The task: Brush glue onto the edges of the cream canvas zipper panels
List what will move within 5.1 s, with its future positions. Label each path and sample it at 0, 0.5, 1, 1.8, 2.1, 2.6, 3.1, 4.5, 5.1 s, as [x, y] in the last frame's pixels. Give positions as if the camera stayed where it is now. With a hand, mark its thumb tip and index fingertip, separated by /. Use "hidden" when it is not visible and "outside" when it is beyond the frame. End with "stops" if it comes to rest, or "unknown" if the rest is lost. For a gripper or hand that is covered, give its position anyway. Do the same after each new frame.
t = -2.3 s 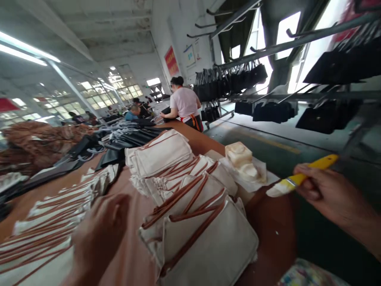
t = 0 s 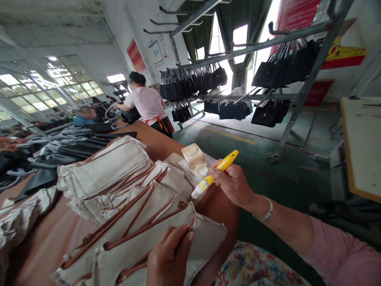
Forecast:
yellow-handled glue brush: [214, 174] [213, 197] [256, 159] [213, 187] [203, 201] [215, 194] [218, 200] hidden hidden
cream canvas zipper panel: [188, 253] [195, 261] [178, 260] [180, 262] [184, 267] [177, 265] [175, 270] outside hidden
left hand: [192, 235]/[194, 230] [197, 236]/[200, 237] [131, 261]/[134, 281] [185, 221]/[184, 225] [188, 230]/[188, 235] [186, 235]/[183, 237] [188, 245]/[187, 248] outside unknown
right hand: [208, 174]/[209, 179] [210, 190]/[213, 196] [259, 146]/[261, 153] [212, 179]/[215, 188] [201, 192]/[204, 199] [212, 187]/[213, 195] [214, 193]/[216, 200] unknown

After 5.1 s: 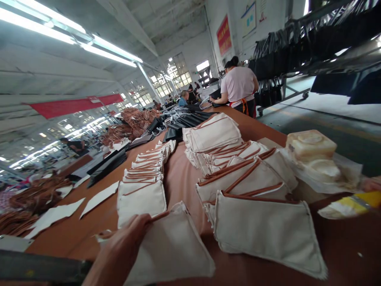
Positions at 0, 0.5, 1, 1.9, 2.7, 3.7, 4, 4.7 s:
cream canvas zipper panel: [167, 250] [183, 185] stops
cream canvas zipper panel: [268, 234] [268, 234] [281, 224] [280, 240] [283, 239] [314, 254] [315, 254] [281, 220]
left hand: [150, 224]/[154, 221] [207, 175]/[205, 170] [303, 205]/[297, 204] [278, 226]/[277, 226] [293, 208]/[286, 209] [332, 239]/[322, 237] [334, 241]/[325, 242] [253, 198]/[241, 197]

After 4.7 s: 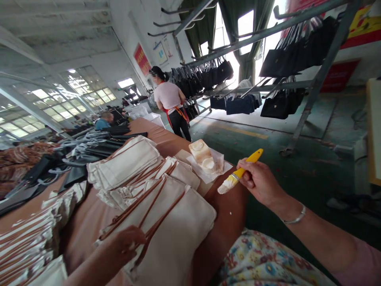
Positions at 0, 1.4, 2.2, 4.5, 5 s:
yellow-handled glue brush: [239, 172] [214, 178] [216, 176] hidden hidden
cream canvas zipper panel: [173, 238] [184, 232] [185, 239] outside outside
left hand: [143, 235]/[136, 240] [194, 212]/[193, 203] [202, 219]/[202, 217] outside unknown
right hand: [240, 163]/[243, 169] [212, 173]/[213, 178] [211, 172]/[213, 179] unknown

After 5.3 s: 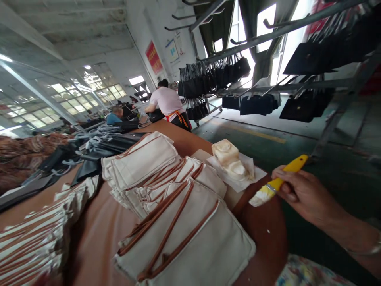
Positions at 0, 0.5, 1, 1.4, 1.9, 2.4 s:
yellow-handled glue brush: [279, 181] [260, 156] [248, 160] [269, 170] [259, 188] [263, 186]
cream canvas zipper panel: [205, 251] [205, 251] [215, 237] [216, 246] [228, 256] [233, 255]
right hand: [276, 172]/[278, 178] [257, 155]/[254, 158] [247, 162]/[244, 163] [266, 172]/[262, 173] [257, 185]/[256, 190] [260, 182]/[258, 188]

